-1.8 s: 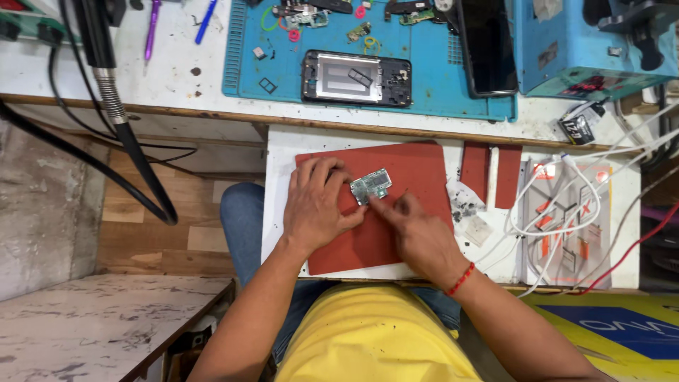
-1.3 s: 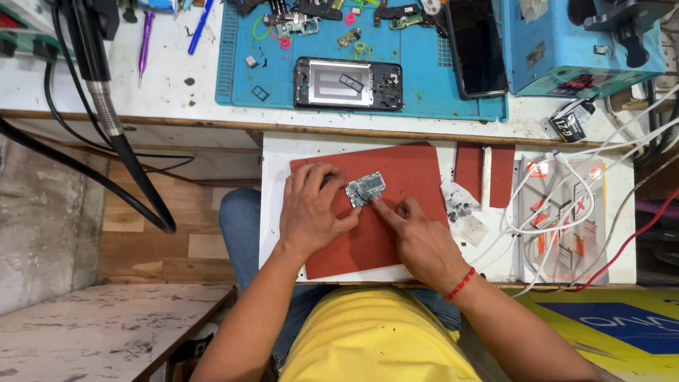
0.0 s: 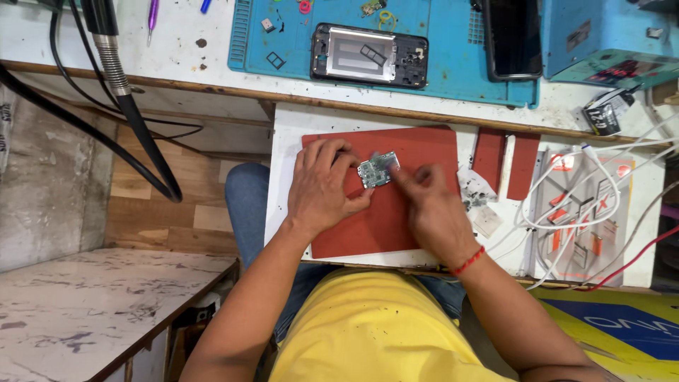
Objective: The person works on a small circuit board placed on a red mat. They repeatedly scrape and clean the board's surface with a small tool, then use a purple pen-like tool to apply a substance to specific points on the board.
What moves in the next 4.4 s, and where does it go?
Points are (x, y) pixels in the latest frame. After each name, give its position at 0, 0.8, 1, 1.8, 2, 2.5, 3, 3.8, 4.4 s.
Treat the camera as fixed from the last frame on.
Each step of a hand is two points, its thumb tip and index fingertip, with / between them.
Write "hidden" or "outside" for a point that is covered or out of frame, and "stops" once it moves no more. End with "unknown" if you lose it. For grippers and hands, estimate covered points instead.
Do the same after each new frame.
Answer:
small cleaning brush: (384, 163) (367, 161) (375, 167) (391, 185) (404, 161) (393, 160) (394, 156) (397, 155) (381, 181)
right hand: (420, 199)/(395, 170) (405, 204)/(377, 173) (410, 207)/(385, 175) (426, 209)/(403, 177) (435, 207)/(414, 171) (424, 197)/(402, 167) (423, 195)/(402, 163) (421, 203)/(400, 169) (415, 209)/(387, 178)

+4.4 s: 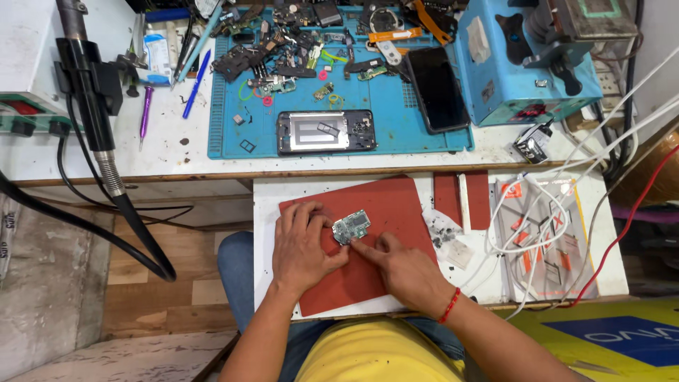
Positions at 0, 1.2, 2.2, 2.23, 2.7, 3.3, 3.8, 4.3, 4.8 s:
small cleaning brush: (348, 238) (355, 229) (358, 208) (356, 220) (359, 222) (359, 212) (347, 215) (340, 234) (349, 236)
right hand: (383, 258)/(352, 234) (394, 261)/(362, 230) (392, 249)/(368, 220) (391, 250)/(365, 223) (392, 249)/(363, 222) (389, 246)/(366, 218) (382, 246)/(355, 220) (381, 256)/(347, 229) (387, 258)/(355, 234)

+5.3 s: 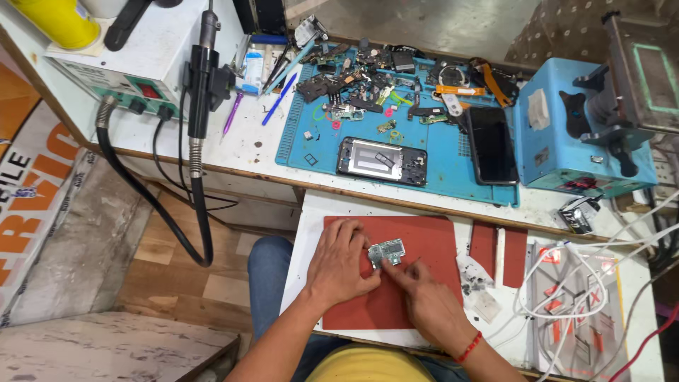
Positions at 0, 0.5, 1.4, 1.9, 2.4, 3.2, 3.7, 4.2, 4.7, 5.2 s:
small cleaning brush: (381, 258) (392, 240) (380, 257) (374, 262) (381, 241) (381, 256) (389, 260) (390, 256) (386, 261) (381, 261)
left hand: (375, 274)/(363, 248) (416, 307)/(406, 254) (396, 279)/(373, 237) (365, 275)/(358, 247) (370, 269)/(362, 242) stops
right hand: (415, 289)/(388, 257) (413, 270)/(400, 247) (408, 286)/(388, 261) (406, 288)/(385, 261) (405, 282)/(382, 253) (410, 278)/(391, 249) (420, 283)/(397, 251) (426, 286)/(401, 254) (422, 287)/(398, 256) (418, 287)/(391, 256)

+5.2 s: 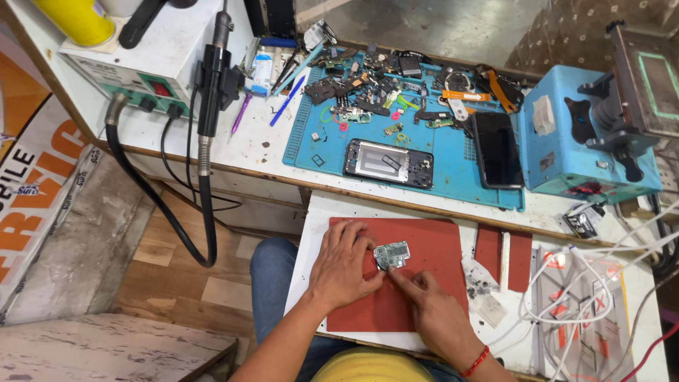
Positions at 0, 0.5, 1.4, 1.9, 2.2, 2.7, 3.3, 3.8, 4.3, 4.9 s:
small cleaning brush: (386, 264) (388, 267) (404, 245) (398, 253) (398, 246) (395, 245) (387, 257) (392, 240) (393, 244) (390, 252)

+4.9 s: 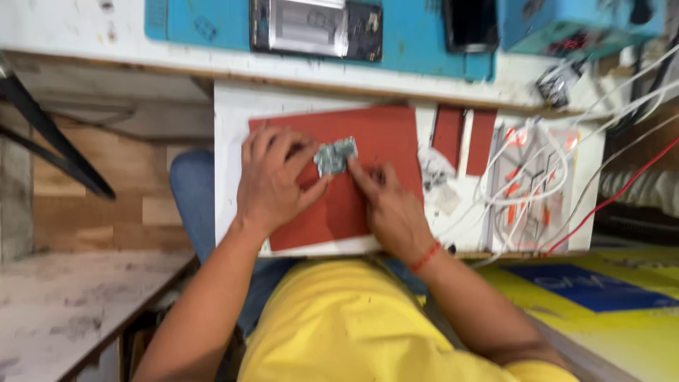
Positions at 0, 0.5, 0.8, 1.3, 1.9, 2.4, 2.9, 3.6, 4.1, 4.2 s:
small cleaning brush: (345, 155) (331, 169) (346, 154) (342, 146) (339, 172) (332, 174) (332, 171) (333, 173) (352, 159) (352, 142)
left hand: (327, 182)/(319, 151) (323, 182)/(316, 149) (327, 184)/(315, 152) (324, 186)/(314, 152) (323, 190)/(308, 158) (324, 191)/(309, 161) (324, 185)/(309, 157) stops

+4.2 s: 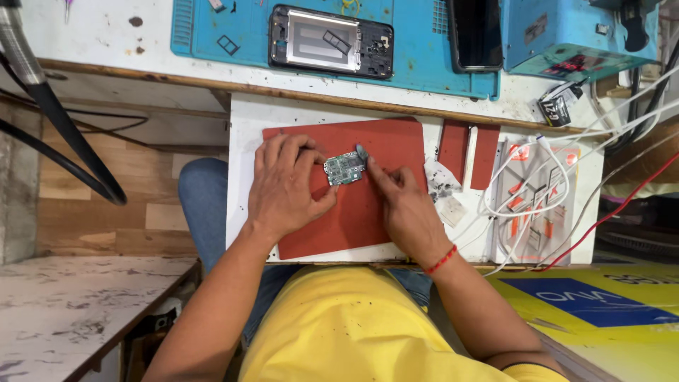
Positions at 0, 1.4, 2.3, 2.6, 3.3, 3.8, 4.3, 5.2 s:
small cleaning brush: (363, 154) (360, 180) (351, 164) (338, 185) (344, 168) (341, 178) (344, 179) (350, 166)
right hand: (395, 206)/(371, 170) (383, 209)/(361, 176) (383, 199)/(358, 167) (378, 207)/(352, 177) (380, 201)/(358, 167) (377, 204)/(353, 172) (380, 204)/(354, 173) (384, 200)/(358, 168)

